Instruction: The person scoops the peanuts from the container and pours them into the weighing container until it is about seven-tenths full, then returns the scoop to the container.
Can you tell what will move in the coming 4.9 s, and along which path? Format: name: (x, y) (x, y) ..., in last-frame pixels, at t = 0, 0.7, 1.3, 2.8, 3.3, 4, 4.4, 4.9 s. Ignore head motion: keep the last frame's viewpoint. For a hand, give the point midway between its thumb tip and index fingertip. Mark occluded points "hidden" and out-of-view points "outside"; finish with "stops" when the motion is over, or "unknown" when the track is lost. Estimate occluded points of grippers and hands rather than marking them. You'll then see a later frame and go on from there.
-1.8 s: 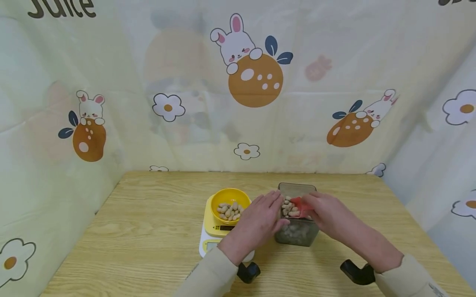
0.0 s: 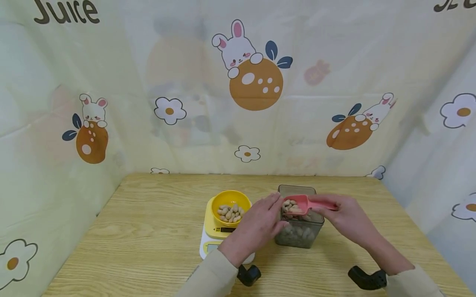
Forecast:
pink plastic scoop: (299, 205) (305, 203) (309, 204) (292, 194) (272, 191) (252, 198) (246, 198) (243, 202)
scoopful of peanuts: (292, 206) (293, 203) (293, 202) (278, 193) (257, 191) (240, 200) (240, 203) (229, 212)
left hand: (292, 208) (292, 208) (294, 204) (248, 197) (223, 199) (218, 209) (222, 213) unknown
right hand: (315, 202) (323, 202) (329, 204) (314, 194) (293, 189) (270, 193) (262, 196) (258, 202)

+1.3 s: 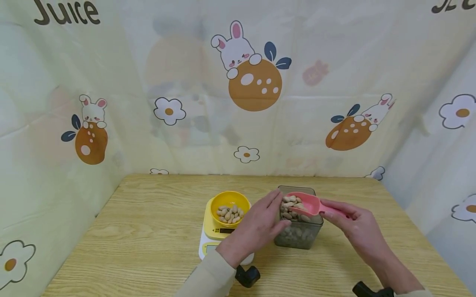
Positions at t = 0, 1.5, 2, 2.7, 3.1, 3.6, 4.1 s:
pink plastic scoop: (308, 205) (292, 194) (272, 192) (251, 198) (245, 199) (242, 203) (247, 201)
scoopful of peanuts: (292, 202) (277, 193) (256, 192) (239, 200) (239, 204) (228, 212) (228, 212)
left hand: (293, 205) (247, 197) (222, 199) (217, 210) (221, 214) unknown
right hand: (328, 204) (314, 194) (292, 189) (270, 193) (262, 196) (257, 203) (264, 202)

